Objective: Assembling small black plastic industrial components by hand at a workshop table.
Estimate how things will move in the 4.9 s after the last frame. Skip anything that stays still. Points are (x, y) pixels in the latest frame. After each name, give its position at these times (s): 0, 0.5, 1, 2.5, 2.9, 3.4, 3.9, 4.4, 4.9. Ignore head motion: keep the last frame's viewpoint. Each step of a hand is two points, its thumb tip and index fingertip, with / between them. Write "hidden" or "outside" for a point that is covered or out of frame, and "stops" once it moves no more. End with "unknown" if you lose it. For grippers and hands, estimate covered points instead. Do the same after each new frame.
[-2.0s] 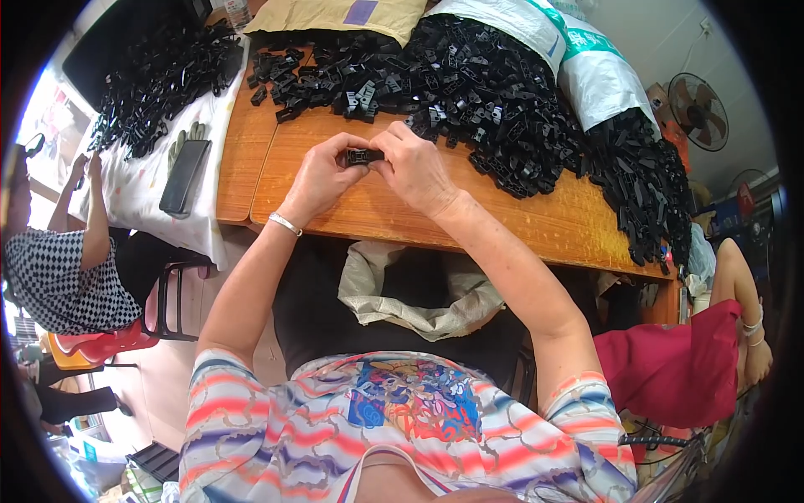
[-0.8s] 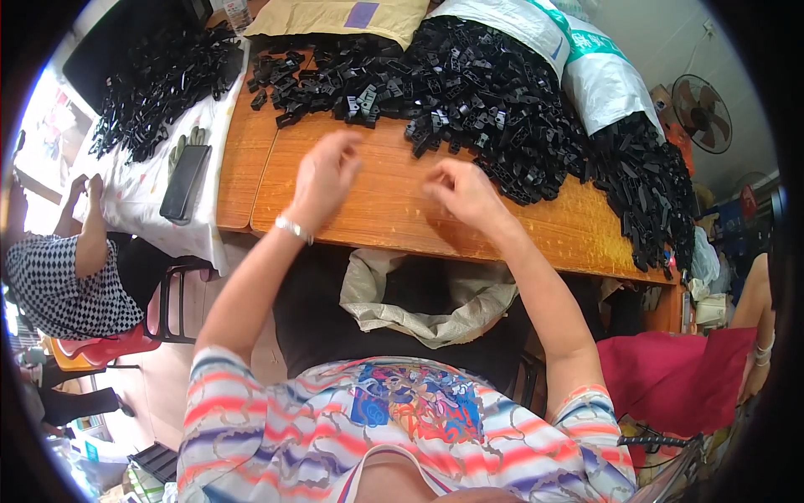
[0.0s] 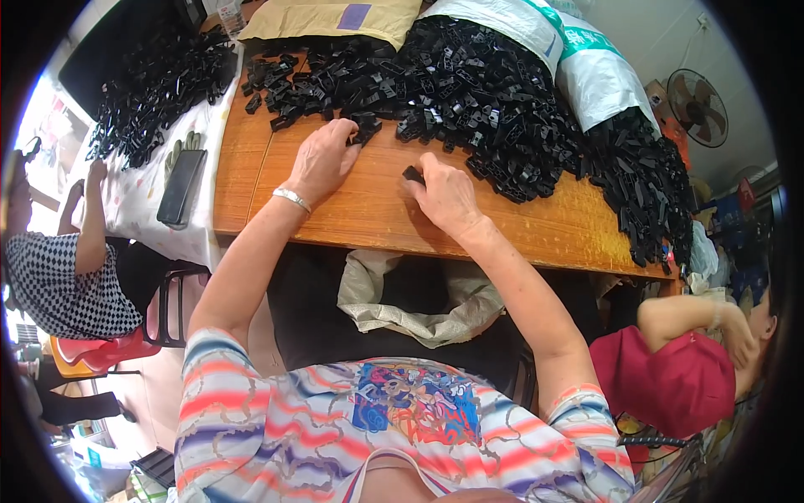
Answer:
black plastic frame piece: (356, 137) (377, 177) (383, 191) hidden hidden hidden hidden hidden hidden
black plastic insert piece: (413, 175) (399, 176) (398, 190) hidden hidden hidden hidden hidden hidden
black plastic frame piece: hidden (364, 135) (364, 135) (376, 152) (389, 167) (403, 219) hidden hidden hidden
black plastic insert piece: hidden hidden hidden (403, 151) (403, 163) (411, 219) hidden hidden hidden
black plastic frame piece: hidden hidden hidden hidden hidden (363, 122) (365, 122) (357, 135) (367, 158)
black plastic insert piece: hidden hidden hidden hidden hidden hidden (413, 144) (407, 161) (426, 177)
left hand: (356, 145)/(354, 130) (382, 186)/(382, 168) (388, 197)/(387, 172) (358, 141)/(372, 137) (379, 149)/(391, 152) (391, 213)/(393, 198) (359, 130)/(361, 116) (359, 143)/(352, 133) (366, 169)/(359, 153)
right hand: (408, 185)/(421, 172) (401, 183)/(396, 166) (398, 199)/(395, 181) (409, 159)/(402, 142) (402, 170)/(398, 156) (403, 234)/(413, 214) (416, 151)/(414, 141) (408, 163)/(408, 151) (441, 186)/(435, 180)

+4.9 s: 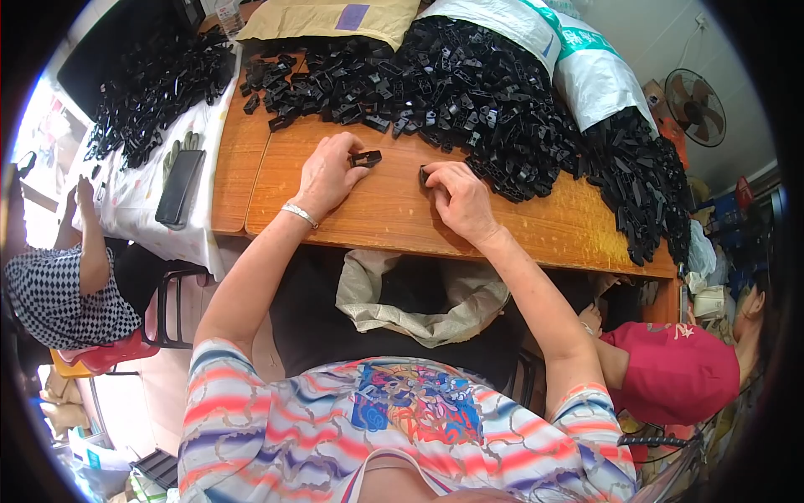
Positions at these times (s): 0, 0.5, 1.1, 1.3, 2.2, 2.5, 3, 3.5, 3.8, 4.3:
black plastic frame piece: (366, 158) (376, 163) (389, 182) (395, 193) hidden hidden hidden hidden hidden hidden
black plastic insert piece: (425, 177) (420, 168) (401, 181) (406, 195) hidden hidden hidden hidden hidden hidden
black plastic frame piece: hidden hidden hidden hidden (375, 137) (373, 147) (367, 152) (371, 166) (377, 167) (377, 173)
black plastic insert piece: hidden hidden hidden hidden hidden (395, 123) (402, 164) (400, 171) (390, 165) (391, 179)
left hand: (364, 170)/(357, 154) (369, 172)/(366, 156) (390, 186)/(387, 174) (395, 196)/(395, 184) (375, 143)/(367, 132) (374, 156)/(361, 145) (370, 156)/(364, 155) (371, 167)/(367, 153) (375, 172)/(373, 155) (379, 180)/(379, 158)
right hand: (439, 187)/(433, 180) (419, 175)/(426, 163) (405, 189)/(398, 172) (398, 207)/(400, 190) (393, 123)/(404, 120) (397, 123)/(400, 121) (411, 165)/(410, 156) (402, 186)/(410, 173) (393, 175)/(399, 162) (389, 188)/(394, 172)

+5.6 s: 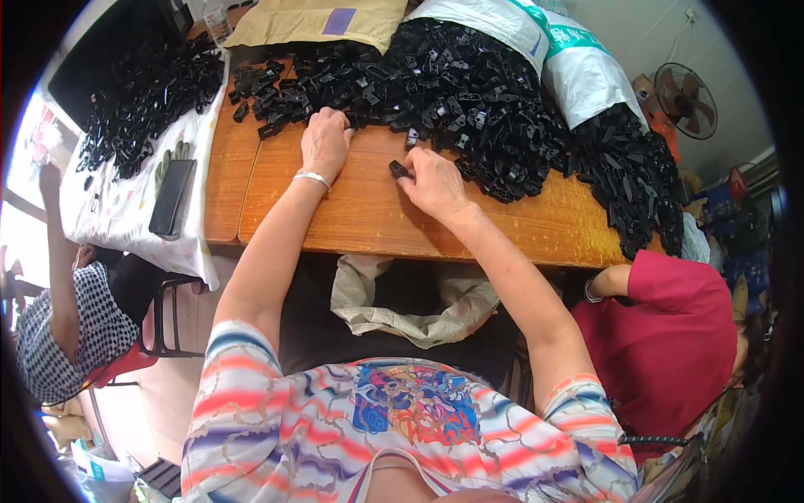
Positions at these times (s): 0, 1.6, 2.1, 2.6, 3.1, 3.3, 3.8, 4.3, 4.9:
black plastic frame piece: (348, 123) (376, 191) (388, 211) (387, 219) (397, 253) hidden hidden hidden hidden
black plastic insert piece: (398, 170) (393, 190) (400, 213) (400, 219) (405, 253) hidden hidden hidden hidden
black plastic frame piece: hidden hidden hidden hidden hidden hidden (359, 121) (359, 162) (355, 166)
black plastic insert piece: (412, 137) (412, 137) (412, 137) (412, 137) (412, 137) (412, 137) (406, 148) (395, 177) (374, 195)
left hand: (351, 131)/(347, 127) (394, 198)/(393, 176) (393, 218)/(396, 203) (391, 223)/(391, 207) (384, 246)/(384, 233) (356, 164)/(356, 147) (355, 128)/(355, 117) (352, 159)/(356, 151) (346, 166)/(351, 158)
right hand: (404, 179)/(412, 167) (402, 194)/(395, 181) (390, 226)/(396, 208) (394, 229)/(397, 212) (402, 266)/(402, 249) (405, 251)/(405, 234) (418, 144)/(411, 135) (406, 186)/(410, 174) (386, 199)/(390, 182)

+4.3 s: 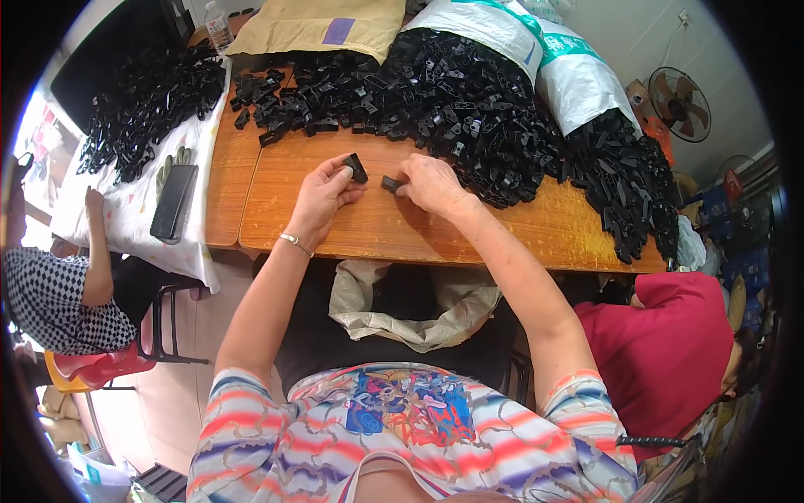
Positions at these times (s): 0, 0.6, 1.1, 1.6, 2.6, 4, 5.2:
black plastic frame piece: (356, 169) (352, 173) (346, 177) (356, 174) (382, 255) hidden hidden
black plastic insert piece: (391, 184) (371, 201) (373, 189) (372, 170) (384, 254) hidden hidden
black plastic frame piece: hidden hidden hidden hidden hidden (337, 160) (373, 203)
left hand: (349, 166)/(353, 158) (343, 173)/(348, 165) (336, 177)/(342, 166) (347, 176)/(353, 164) (390, 262)/(388, 243) (347, 170)/(339, 139) (361, 193)/(373, 188)
right hand: (402, 193)/(405, 180) (382, 205)/(386, 189) (375, 195)/(379, 182) (373, 178)/(380, 167) (408, 216)/(408, 210) (385, 205)/(397, 187) (380, 210)/(372, 193)

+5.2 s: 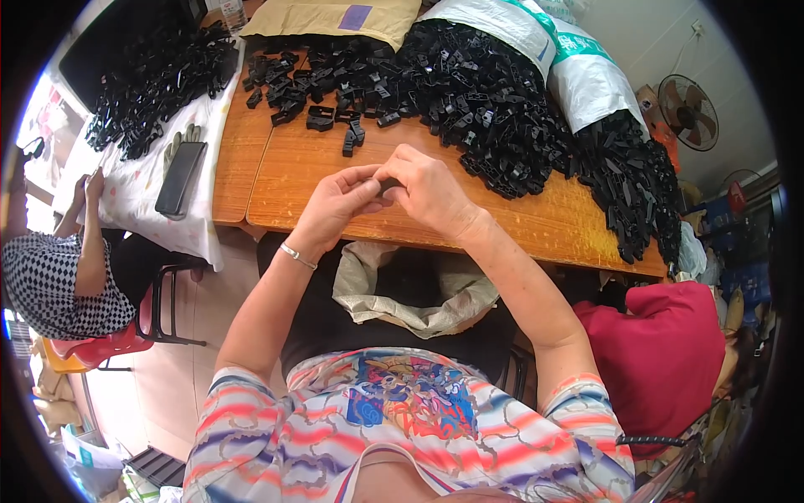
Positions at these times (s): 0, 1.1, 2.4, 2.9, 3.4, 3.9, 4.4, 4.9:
black plastic frame piece: (349, 145) (362, 146) (377, 189) (393, 205) hidden hidden hidden hidden
black plastic insert piece: hidden (383, 105) (391, 189) (402, 205) hidden hidden hidden hidden
black plastic frame piece: (357, 131) (357, 131) (357, 131) (357, 131) (362, 134) (389, 171) (383, 174) (376, 168)
black plastic insert piece: hidden hidden hidden hidden hidden (478, 167) (400, 168) (389, 168)
left hand: (372, 175)/(383, 172) (357, 158)/(348, 157) (380, 193)/(377, 183) (390, 212)/(390, 200) (354, 141)/(364, 126) (382, 164)/(382, 161) (375, 180)/(373, 164) (375, 181)/(371, 165)
right hand: (390, 193)/(383, 176) (387, 123)/(384, 121) (385, 198)/(388, 181) (394, 213)/(396, 196) (427, 246)/(431, 231) (476, 175)/(486, 162) (398, 182)/(411, 170) (394, 175)/(398, 168)

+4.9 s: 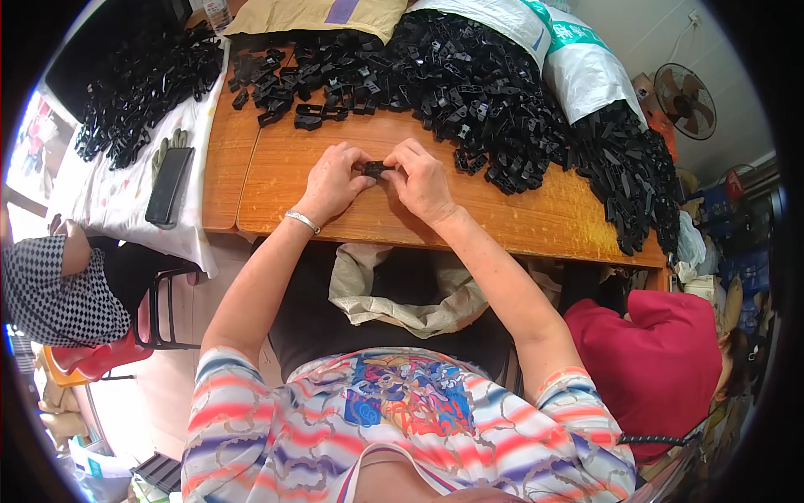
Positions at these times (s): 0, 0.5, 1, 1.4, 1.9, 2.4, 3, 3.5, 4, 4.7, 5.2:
black plastic frame piece: (369, 167) (375, 172) (397, 214) stops
black plastic insert piece: (382, 167) (383, 171) (400, 214) stops
black plastic frame piece: (308, 122) (308, 122) (308, 122) (311, 122) (359, 162) (351, 164) (373, 180) (391, 201) stops
black plastic insert piece: hidden hidden hidden (443, 165) (397, 164) (366, 160) (381, 177) (395, 201) stops
black plastic frame piece: (309, 111) (309, 111) (309, 111) (309, 111) (309, 111) (309, 111) (309, 111) (316, 113) (376, 153) (384, 165) (375, 165)
black plastic insert piece: hidden hidden hidden hidden hidden hidden hidden (476, 170) (423, 169) (410, 163) (390, 165)
left hand: (369, 179)/(364, 163) (374, 167)/(365, 166) (376, 179)/(368, 176) (311, 131)/(307, 116) (357, 170)/(347, 152) (350, 172)/(343, 158) (362, 174)/(352, 171) (313, 121)/(310, 109) (380, 163)/(369, 144) (371, 173)/(375, 157) (378, 172)/(373, 162)
right hand: (388, 173)/(392, 165) (385, 176)/(392, 165) (441, 171)/(449, 159) (441, 172)/(446, 157) (400, 173)/(402, 156) (368, 167)/(366, 153) (381, 189)/(380, 171) (481, 175)/(478, 159) (426, 178)/(432, 165) (410, 174)/(412, 159) (392, 172)/(386, 157)

